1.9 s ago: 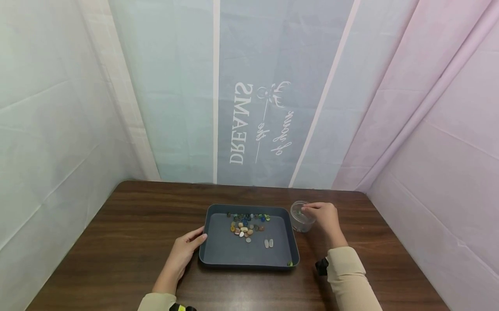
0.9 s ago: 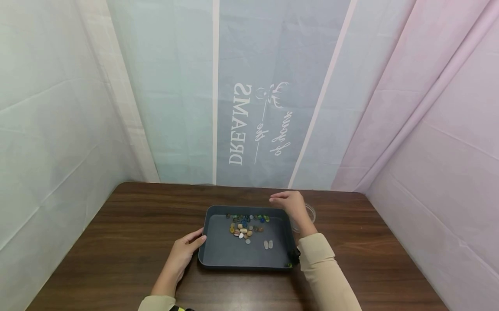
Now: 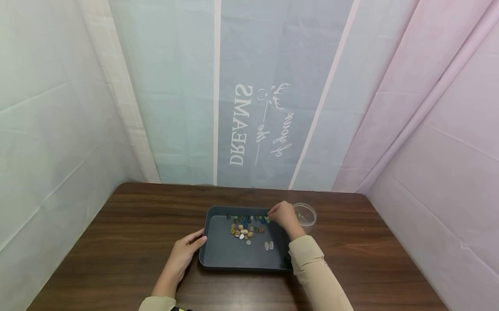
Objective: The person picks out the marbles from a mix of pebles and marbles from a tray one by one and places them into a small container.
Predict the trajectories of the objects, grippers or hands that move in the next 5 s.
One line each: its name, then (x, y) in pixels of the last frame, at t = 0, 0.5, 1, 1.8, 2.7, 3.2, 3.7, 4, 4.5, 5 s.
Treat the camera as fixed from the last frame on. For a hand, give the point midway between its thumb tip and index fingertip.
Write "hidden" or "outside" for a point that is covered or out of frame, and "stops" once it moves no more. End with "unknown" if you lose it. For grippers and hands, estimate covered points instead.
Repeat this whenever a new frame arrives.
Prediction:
light green glass marble: (268, 219) (267, 218) (268, 212) (295, 205) (301, 208) hidden hidden hidden hidden hidden
right hand: (272, 220) (271, 222) (272, 214) (302, 205) (308, 208) (295, 198) (275, 198) (265, 202) (255, 216) (253, 223)

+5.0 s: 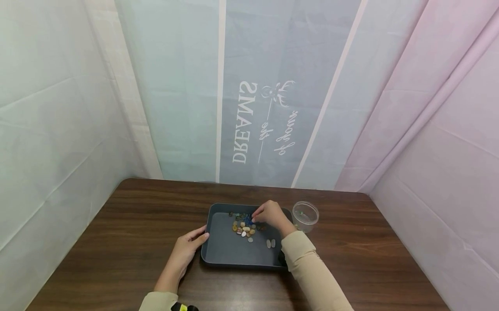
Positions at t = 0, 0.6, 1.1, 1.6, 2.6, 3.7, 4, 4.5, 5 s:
blue glass marble: (252, 221) (252, 222) (258, 213) (282, 203) (307, 211) hidden hidden hidden hidden
right hand: (255, 221) (253, 225) (259, 214) (284, 202) (311, 209) (282, 201) (271, 202) (258, 210) (252, 216)

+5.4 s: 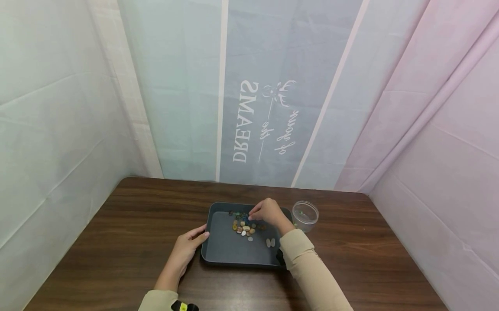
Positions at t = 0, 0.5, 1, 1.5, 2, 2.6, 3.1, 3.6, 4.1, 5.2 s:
blue glass marble: (248, 222) (248, 222) (248, 222) (248, 222) (253, 208) (280, 200) (298, 204) (304, 209) (305, 210) hidden
right hand: (252, 219) (251, 223) (250, 226) (250, 225) (256, 210) (285, 200) (303, 204) (310, 208) (311, 209) (290, 202)

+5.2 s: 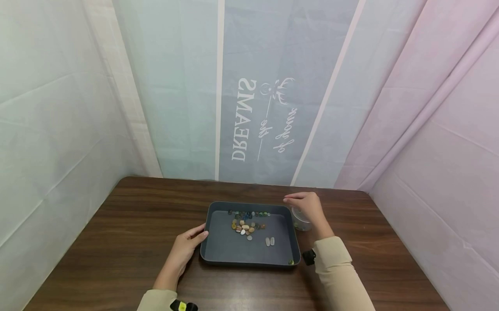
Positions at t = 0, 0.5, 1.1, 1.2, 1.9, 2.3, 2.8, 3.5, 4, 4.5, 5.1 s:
dark teal glass marble: (243, 217) (243, 217) (243, 217) (243, 217) (243, 217) (243, 217) (244, 218) (244, 217) (257, 202) (279, 194) (294, 201)
right hand: (289, 200) (270, 200) (254, 209) (252, 210) (248, 216) (247, 219) (246, 220) (247, 220) (260, 203) (284, 193) (300, 200)

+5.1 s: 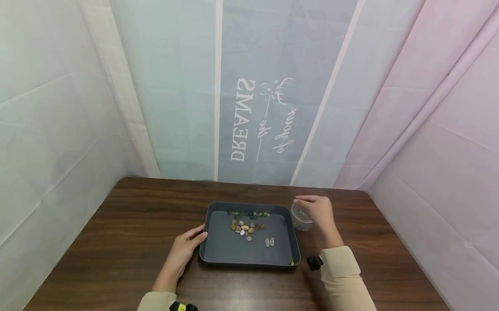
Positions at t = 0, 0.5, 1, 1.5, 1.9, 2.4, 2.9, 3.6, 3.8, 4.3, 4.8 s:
right hand: (300, 200) (307, 204) (309, 205) (311, 206) (308, 204) (299, 195) (275, 194) (244, 207) (241, 210) (238, 217) (236, 220)

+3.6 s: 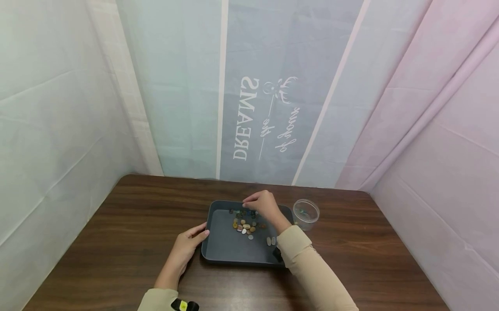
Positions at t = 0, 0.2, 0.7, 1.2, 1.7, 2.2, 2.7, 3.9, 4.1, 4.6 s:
dark green glass marble: (239, 216) (239, 216) (239, 216) (237, 216) (237, 215) (248, 202) (270, 195) (305, 206) (305, 206) hidden
right hand: (246, 206) (242, 209) (240, 216) (238, 219) (239, 217) (251, 202) (274, 195) (311, 206) stops

